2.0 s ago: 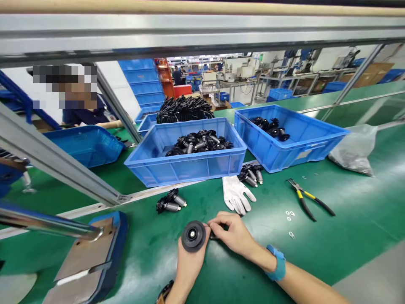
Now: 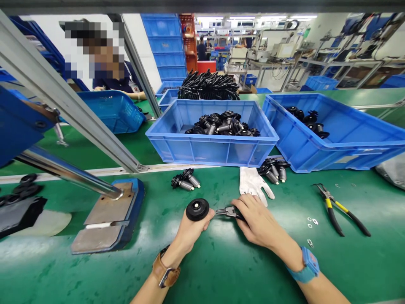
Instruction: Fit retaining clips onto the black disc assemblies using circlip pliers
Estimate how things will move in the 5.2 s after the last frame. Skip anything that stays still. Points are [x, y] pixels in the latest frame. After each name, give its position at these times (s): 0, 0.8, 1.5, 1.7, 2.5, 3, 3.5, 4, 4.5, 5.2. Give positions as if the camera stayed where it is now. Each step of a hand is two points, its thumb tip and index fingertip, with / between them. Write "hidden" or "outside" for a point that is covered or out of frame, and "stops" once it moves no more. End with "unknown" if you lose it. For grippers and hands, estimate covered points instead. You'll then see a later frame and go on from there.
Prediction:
black disc assembly: [197, 210] [198, 213] [206, 211] [207, 211] [209, 214] [209, 214] [208, 213] [208, 213] [212, 219] [208, 212]
black-handled circlip pliers: [234, 213] [235, 214] [235, 216] [233, 217] [232, 221] [231, 222] [231, 222] [229, 222] [234, 219] [229, 221]
left hand: [217, 209]/[210, 218] [218, 211]/[212, 219] [209, 211]/[213, 205] [209, 211]/[214, 209] [208, 214]/[216, 212] [207, 216]/[216, 212] [207, 215]/[215, 212] [208, 215]/[215, 211] [211, 222]/[219, 222] [205, 215]/[216, 209]
right hand: [241, 217]/[231, 207] [242, 212]/[234, 208] [236, 217]/[237, 218] [236, 219]/[236, 221] [241, 223]/[239, 224] [242, 225]/[238, 224] [241, 227]/[236, 224] [239, 228]/[235, 224] [245, 216]/[240, 219] [239, 225]/[235, 223]

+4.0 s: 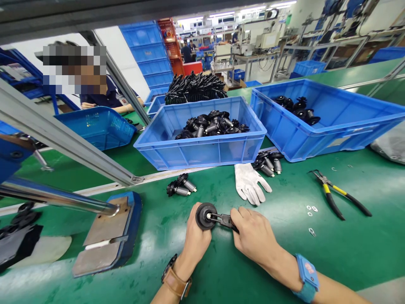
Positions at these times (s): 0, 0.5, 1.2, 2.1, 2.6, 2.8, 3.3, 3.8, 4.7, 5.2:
left hand: [206, 218]/[212, 214] [209, 225]/[217, 224] [203, 219]/[213, 211] [208, 221]/[214, 214] [209, 222]/[212, 223] [210, 223]/[211, 224] [209, 222]/[210, 224] [209, 221]/[212, 221] stops
right hand: [239, 227]/[234, 224] [243, 215]/[238, 218] [238, 224]/[234, 222] [238, 226]/[234, 223] [240, 228]/[234, 226] [240, 227]/[235, 227] [237, 223]/[233, 224] stops

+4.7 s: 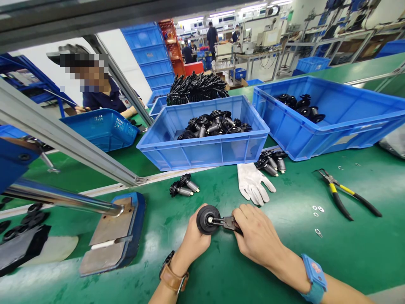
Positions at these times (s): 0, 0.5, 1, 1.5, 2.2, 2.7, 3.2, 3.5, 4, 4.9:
black disc assembly: [208, 220] [208, 220] [209, 220] [209, 221] [205, 218] [214, 225] [216, 228] [217, 229] stops
black-handled circlip pliers: [232, 224] [232, 223] [232, 223] [232, 224] [248, 236] stops
yellow-and-black circlip pliers: [340, 191] [340, 191] [340, 191] [340, 191] [340, 191] [333, 191] [252, 242] [253, 242] [255, 241] [256, 241]
small metal retaining clip: [211, 220] [211, 220] [211, 220] [211, 222] [207, 217] [215, 224] [218, 228] [220, 229] stops
left hand: [212, 222]/[215, 222] [211, 222]/[215, 221] [212, 222]/[216, 222] [213, 224]/[219, 223] [211, 217]/[212, 210] [217, 228]/[222, 216] [220, 233]/[224, 232] [222, 233]/[226, 233] stops
right hand: [240, 225]/[236, 226] [240, 225]/[237, 226] [242, 222]/[238, 224] [244, 223]/[238, 224] [271, 217]/[274, 205] [329, 198]/[333, 185] [258, 246]/[251, 234] [260, 244]/[251, 232] [263, 243]/[254, 233] [266, 243]/[254, 230]

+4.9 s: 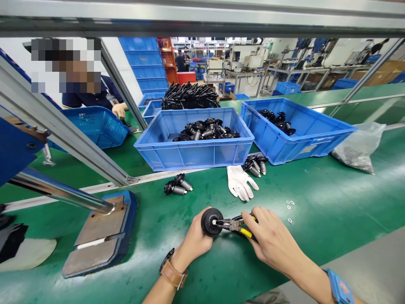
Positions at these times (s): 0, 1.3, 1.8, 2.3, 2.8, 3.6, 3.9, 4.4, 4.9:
black disc assembly: [212, 222] [212, 222] [212, 222] [205, 213] [195, 126] hidden hidden hidden hidden
yellow-and-black circlip pliers: [244, 227] [240, 228] [242, 228] [277, 195] [310, 190] [316, 195] stops
black disc assembly: [174, 189] [174, 189] [174, 189] [174, 189] [174, 189] hidden hidden [178, 181] [180, 185]
small metal retaining clip: [215, 222] [214, 222] [215, 222] [206, 211] hidden hidden hidden hidden hidden
left hand: [214, 225]/[220, 224] [214, 226]/[218, 226] [215, 226]/[218, 227] [212, 216]/[213, 209] [200, 131]/[200, 126] [193, 178]/[178, 182] [185, 187]/[180, 185] [185, 188]/[182, 188] [185, 190]/[183, 191]
right hand: [252, 230]/[242, 219] [247, 233]/[241, 220] [249, 233]/[245, 225] [274, 198]/[276, 190] [309, 192]/[313, 190] [226, 194]/[223, 196] [225, 197]/[223, 200] [228, 200]/[229, 200] [237, 229]/[232, 220]

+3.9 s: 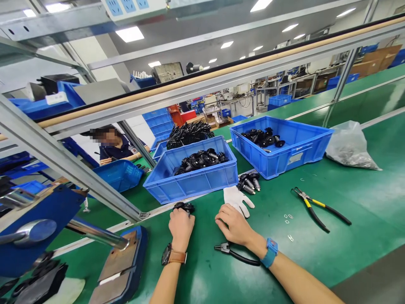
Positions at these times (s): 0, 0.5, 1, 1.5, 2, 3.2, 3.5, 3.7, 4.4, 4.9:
black-handled circlip pliers: [234, 252] [234, 252] [232, 248] [226, 214] [270, 211] outside outside [242, 299] [221, 249] [220, 228]
black disc assembly: hidden [181, 210] [183, 214] [205, 227] [203, 230] [199, 229] [207, 236] [210, 241] [203, 235] [193, 230]
small metal retaining clip: hidden hidden hidden hidden hidden hidden hidden hidden [211, 240] [206, 232]
left hand: [188, 215]/[184, 214] [188, 216]/[186, 216] [187, 218]/[186, 219] [204, 230]/[205, 220] [208, 233]/[208, 226] [206, 228]/[207, 226] [217, 238]/[216, 237] [220, 245]/[219, 251] [212, 236]/[208, 246] [203, 226]/[206, 238]
right hand: [219, 220]/[218, 223] [222, 222]/[224, 222] [236, 253]/[230, 243] [223, 218]/[223, 213] [267, 213]/[263, 206] outside outside [241, 277]/[234, 273] [218, 241]/[213, 245] [217, 232]/[215, 226]

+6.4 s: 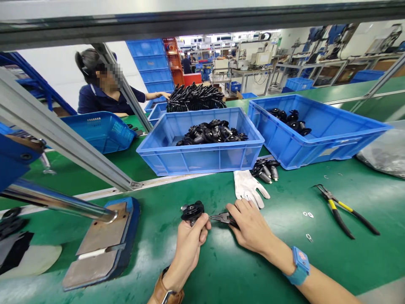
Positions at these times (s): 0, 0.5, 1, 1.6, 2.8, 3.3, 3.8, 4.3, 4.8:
black-handled circlip pliers: [228, 219] [228, 219] [236, 215] [230, 227] [228, 231] [228, 231] [232, 222] [231, 225] [227, 227]
black disc assembly: [192, 215] [193, 215] [198, 216] [204, 221] [204, 222] [204, 222] [209, 220] [207, 225] [205, 217]
black disc assembly: [196, 206] [196, 206] [196, 206] [196, 206] [196, 206] [196, 206] [196, 206] [184, 215] [167, 220]
small metal retaining clip: [209, 219] [211, 219] [217, 212] [207, 220] [207, 222] [207, 222] [211, 220] [210, 225] [207, 217]
left hand: [211, 211]/[208, 226] [211, 213]/[208, 225] [214, 217]/[210, 222] [205, 221]/[211, 215] [203, 222]/[211, 217] [203, 222]/[211, 218] [206, 223]/[215, 217] [206, 228]/[216, 226] [203, 220]/[210, 211]
right hand: [231, 221]/[227, 212] [235, 218]/[229, 210] [240, 216]/[234, 210] [234, 230]/[234, 229] [238, 239]/[234, 236] [238, 239]/[233, 235] [243, 226]/[239, 225] [243, 227]/[237, 226] [237, 233]/[231, 227]

